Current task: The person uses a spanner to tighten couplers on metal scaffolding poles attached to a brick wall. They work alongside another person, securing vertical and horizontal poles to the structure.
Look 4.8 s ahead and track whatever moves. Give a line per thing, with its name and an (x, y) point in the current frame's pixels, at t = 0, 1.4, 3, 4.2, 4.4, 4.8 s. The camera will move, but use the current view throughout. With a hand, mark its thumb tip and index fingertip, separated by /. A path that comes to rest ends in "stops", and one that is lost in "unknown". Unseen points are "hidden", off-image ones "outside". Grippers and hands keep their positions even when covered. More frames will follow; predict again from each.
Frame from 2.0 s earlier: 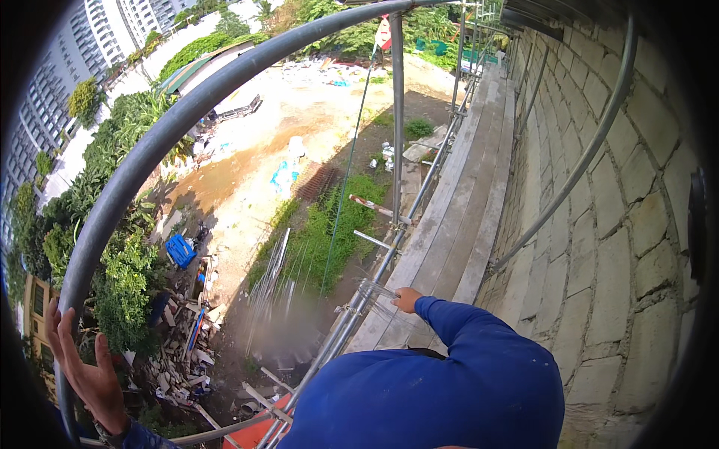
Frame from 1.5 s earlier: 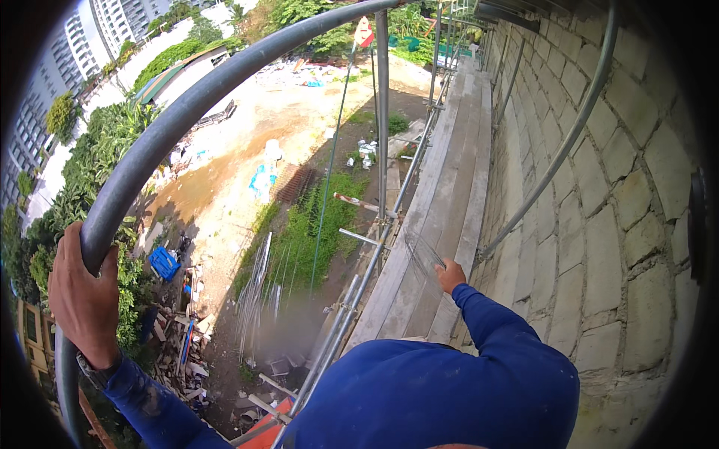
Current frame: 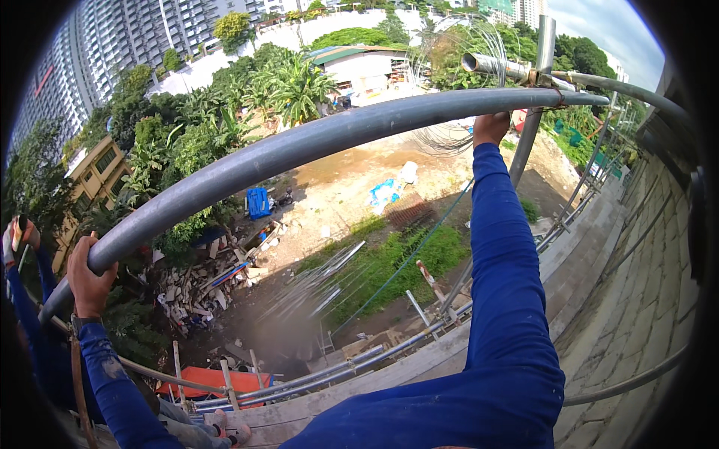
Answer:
bundle of tie wires: (463, 126) (489, 131) hidden hidden hidden hidden
left hand: (109, 260)/(94, 244) (95, 260)/(80, 243) outside outside outside outside
right hand: (495, 101)/(492, 100) (394, 393)/(399, 400) (133, 311)/(115, 304) unknown

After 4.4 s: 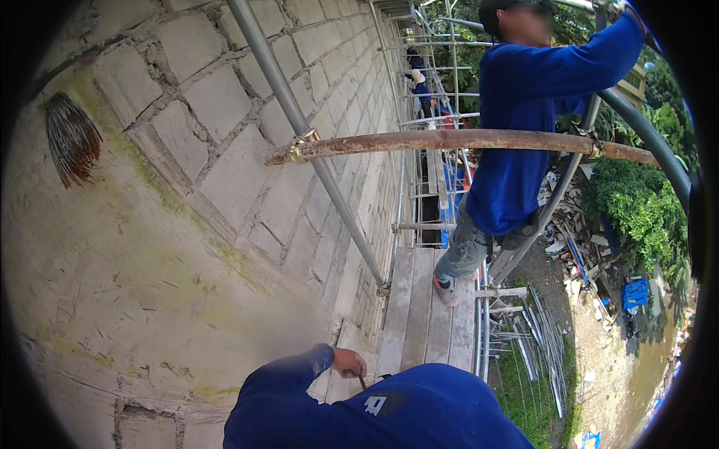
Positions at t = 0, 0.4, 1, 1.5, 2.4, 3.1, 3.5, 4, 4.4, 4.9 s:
metal ring spanner: (362, 381) (386, 335) (418, 315) (527, 287) (561, 225) (599, 169) (595, 179) (596, 186) (582, 180) (460, 181)
rusty scaffold pole: (455, 139) (455, 139) (455, 139) (524, 137) (517, 132) (513, 134) (510, 136) (512, 140) (472, 136) (433, 134)
left hand: (358, 374)/(362, 377) (371, 334)/(379, 336) (383, 305)/(394, 294) (411, 155)/(414, 136) (415, 152)/(412, 130) unknown

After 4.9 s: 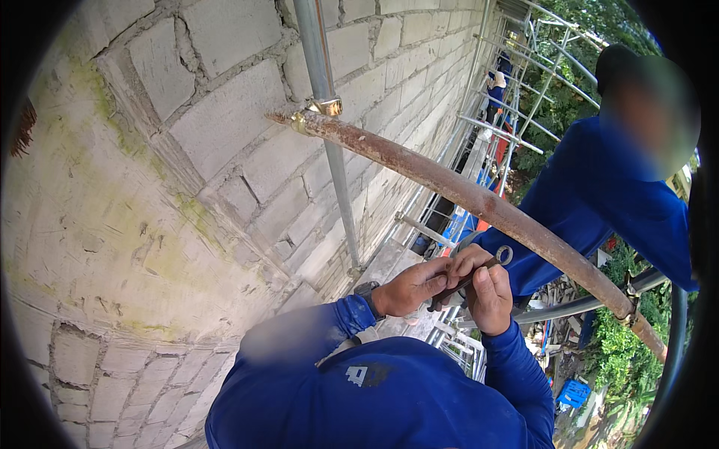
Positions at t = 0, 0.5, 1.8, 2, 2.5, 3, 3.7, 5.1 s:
metal ring spanner: (470, 277) (330, 179) (277, 135) (276, 133) (281, 136) (297, 150) (285, 151) (289, 155)
rusty scaffold pole: (477, 202) (426, 171) (401, 165) (408, 173) (405, 177) (420, 185) (423, 180) (425, 179)
left hand: (449, 279)/(460, 278) (323, 186)/(329, 194) (273, 136)/(273, 131) (272, 135)/(270, 132) (283, 133)/(274, 137) (296, 151)/(309, 166) (282, 151)/(284, 164) (287, 157)/(296, 173)
right hand: (487, 270)/(463, 277) (436, 199)/(436, 167) (457, 183)/(467, 177) (461, 189)/(467, 178) (452, 223)/(466, 183) (448, 216)/(463, 184) stops

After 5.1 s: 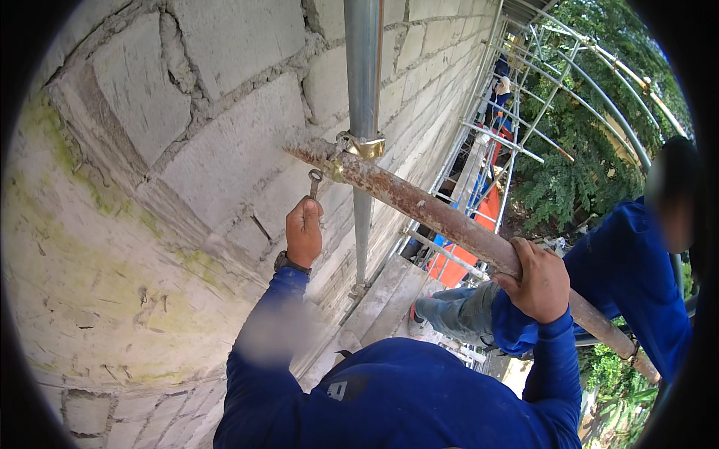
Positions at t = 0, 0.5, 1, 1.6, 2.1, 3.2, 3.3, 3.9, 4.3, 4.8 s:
metal ring spanner: (312, 195) (293, 180) (298, 173) (340, 212) (307, 195) (332, 197) (361, 208) (309, 193) (292, 172) (354, 211)
rusty scaffold pole: (472, 237) (474, 241) (470, 241) (486, 249) (469, 239) (470, 239) (466, 235) (467, 237) (467, 237) (464, 228)
left hand: (311, 200)/(320, 217) (297, 181)/(285, 188) (301, 171)/(290, 178) (327, 203)/(349, 226) (304, 198)/(315, 220) (328, 194)/(349, 212) (342, 200)/(373, 220) (306, 190)/(303, 201) (297, 173)/(282, 172) (339, 199)/(361, 227)
right hand: (499, 280)/(517, 246) (498, 281)/(517, 248) (497, 283)/(516, 249) (497, 280)/(522, 228) (498, 282)/(516, 239) stops

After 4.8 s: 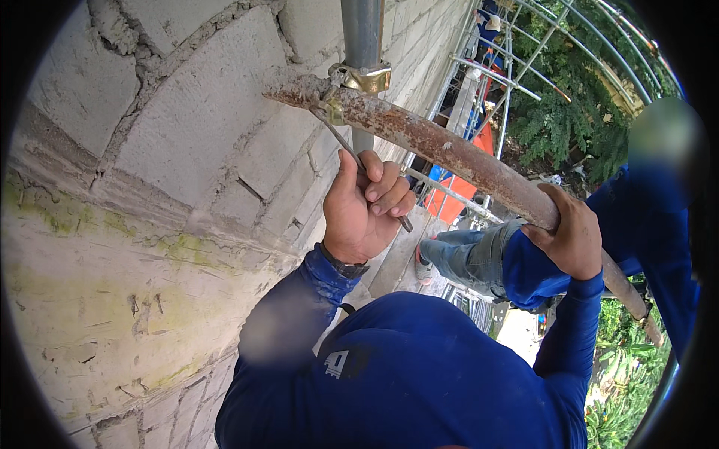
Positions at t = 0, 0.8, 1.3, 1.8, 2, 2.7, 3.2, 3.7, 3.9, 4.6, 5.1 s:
metal ring spanner: (357, 161) (307, 173) (287, 181) (274, 133) (271, 121) (318, 178) (303, 122) (310, 118) (307, 117) (303, 122) (286, 115)
rusty scaffold pole: (485, 173) (480, 131) (473, 155) (487, 183) (504, 193) (486, 180) (487, 180) (495, 185) stops
left hand: (336, 147)/(368, 179) (306, 180)/(316, 187) (289, 186)/(302, 196) (279, 136)/(268, 139) (275, 122)/(258, 124) (342, 170)/(351, 183) (324, 115)/(308, 116) (326, 113)/(309, 115) (321, 109)/(309, 122) (323, 114)/(304, 121) (309, 109)/(314, 136)
right hand: (531, 232)/(544, 191) (553, 220)/(565, 179) (539, 229)/(549, 189) (527, 232)/(543, 196) (525, 231)/(544, 201) (530, 231)/(546, 183) (529, 229)/(545, 188) (530, 228)/(545, 189) stops

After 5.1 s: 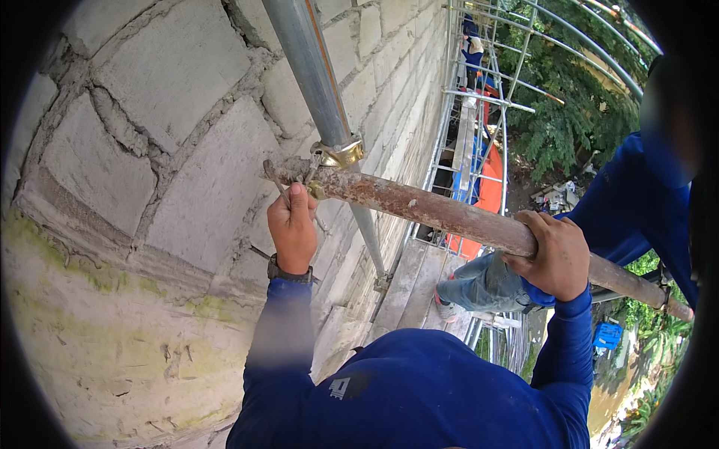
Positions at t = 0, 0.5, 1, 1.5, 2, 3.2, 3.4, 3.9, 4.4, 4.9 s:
metal ring spanner: (282, 192) (300, 190) (288, 218) (297, 199) (302, 183) (305, 187) (310, 183) (296, 181) (274, 169) (245, 133)
left hand: (299, 185)/(308, 206) (320, 182)/(298, 186) (309, 189)/(292, 186) (305, 185)/(299, 195) (316, 178)/(296, 185) (317, 184)/(296, 186) (317, 179)/(298, 185) (309, 173)/(298, 198) (308, 178)/(294, 198) (270, 139)/(261, 150)

